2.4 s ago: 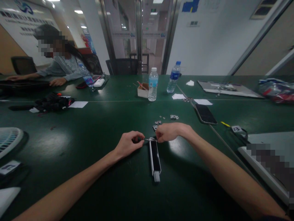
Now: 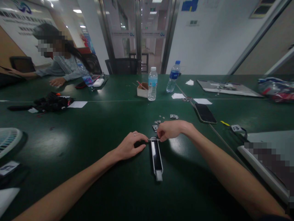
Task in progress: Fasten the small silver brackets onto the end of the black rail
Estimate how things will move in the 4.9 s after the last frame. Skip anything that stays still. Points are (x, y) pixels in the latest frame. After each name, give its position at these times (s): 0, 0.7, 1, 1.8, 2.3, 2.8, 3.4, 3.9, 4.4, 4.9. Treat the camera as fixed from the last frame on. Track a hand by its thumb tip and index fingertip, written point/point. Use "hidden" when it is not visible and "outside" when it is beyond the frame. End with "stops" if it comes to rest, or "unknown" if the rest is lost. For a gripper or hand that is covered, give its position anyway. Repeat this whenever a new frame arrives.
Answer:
small silver nut: (156, 122) (156, 122) (156, 122) (156, 122) (156, 122) (161, 122) hidden hidden (146, 143) hidden
left hand: (144, 145)/(148, 142) (143, 145)/(150, 143) (144, 146)/(151, 143) (143, 146)/(151, 141) (144, 146)/(151, 142) (144, 146)/(151, 142) (143, 145)/(150, 141) (142, 136)/(143, 135) (143, 140)/(143, 139) (145, 144)/(146, 142)
right hand: (162, 141)/(161, 140) (163, 141)/(163, 141) (163, 141)/(163, 141) (164, 120)/(161, 119) (159, 123)/(157, 123) (163, 123)/(161, 122) (163, 122)/(163, 122) (144, 135)/(142, 134) (150, 132)/(150, 132) (168, 133)/(168, 132)

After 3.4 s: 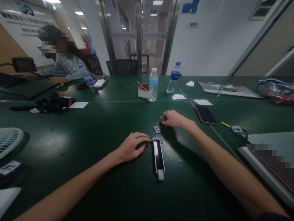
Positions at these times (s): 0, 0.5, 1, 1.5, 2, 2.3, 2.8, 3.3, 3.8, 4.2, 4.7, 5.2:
small silver washer: (164, 118) (164, 118) (164, 118) (164, 118) (164, 118) (164, 118) (164, 118) (164, 118) (165, 119) (149, 133) hidden hidden
left hand: (144, 145)/(151, 142) (143, 137)/(144, 136) (144, 140)/(144, 140) (145, 144)/(146, 143) (145, 142)/(146, 143) (144, 141)/(146, 142) (145, 143)/(147, 141) (145, 144)/(147, 142) (144, 144)/(146, 143) (144, 143)/(144, 139) (143, 142)/(143, 139) (144, 144)/(145, 142)
right hand: (163, 123)/(163, 123) (144, 136)/(142, 135) (151, 133)/(151, 133) (169, 134)/(168, 133) (164, 141)/(162, 141) (163, 142)/(160, 143) (161, 142)/(160, 143) (169, 118)/(167, 117) (166, 121)/(166, 121) (150, 132)/(149, 133) (146, 138)/(143, 136) (155, 137)/(153, 135)

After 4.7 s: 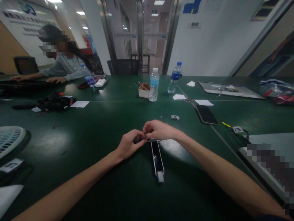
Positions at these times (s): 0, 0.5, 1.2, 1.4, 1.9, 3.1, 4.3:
right hand: (146, 138)/(144, 135) (155, 136)/(154, 134) (163, 140)/(163, 141) (163, 140)/(163, 142) (162, 140)/(164, 143) (164, 118)/(162, 116) (146, 136)/(143, 130)

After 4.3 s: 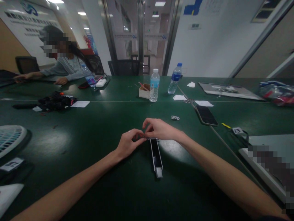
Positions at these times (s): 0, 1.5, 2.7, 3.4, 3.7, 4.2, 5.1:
right hand: (146, 135)/(143, 130) (160, 139)/(160, 141) stops

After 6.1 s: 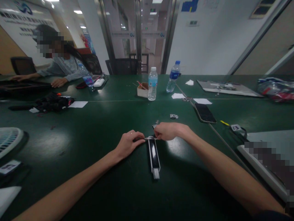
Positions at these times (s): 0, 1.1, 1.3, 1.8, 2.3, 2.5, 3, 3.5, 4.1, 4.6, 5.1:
right hand: (160, 139)/(160, 141) (158, 140)/(158, 139) (157, 140)/(157, 139) (158, 140)/(157, 139) (158, 140)/(157, 140) (158, 140)/(157, 139) (158, 140)/(157, 139) (158, 140)/(156, 139) (157, 140)/(156, 139) (157, 140)/(156, 140) (171, 121)/(169, 118)

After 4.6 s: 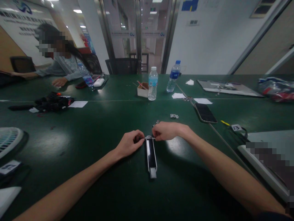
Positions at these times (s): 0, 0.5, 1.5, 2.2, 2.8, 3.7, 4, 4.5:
small silver bracket: (153, 126) (153, 126) (137, 141) (139, 140) (136, 140) hidden hidden hidden
small silver bracket: (174, 116) (174, 116) (174, 116) (174, 116) (174, 116) hidden hidden (158, 139)
left hand: (144, 140)/(144, 139) (142, 139)/(144, 137) (138, 132)/(138, 134) (141, 134)/(141, 133) (142, 140)/(143, 139) stops
right hand: (157, 140)/(156, 140) (171, 120)/(169, 118) (151, 133)/(151, 133) (156, 139)/(157, 140) (159, 133)/(159, 133) (171, 116)/(171, 117) (159, 133)/(156, 132) (157, 138)/(152, 137)

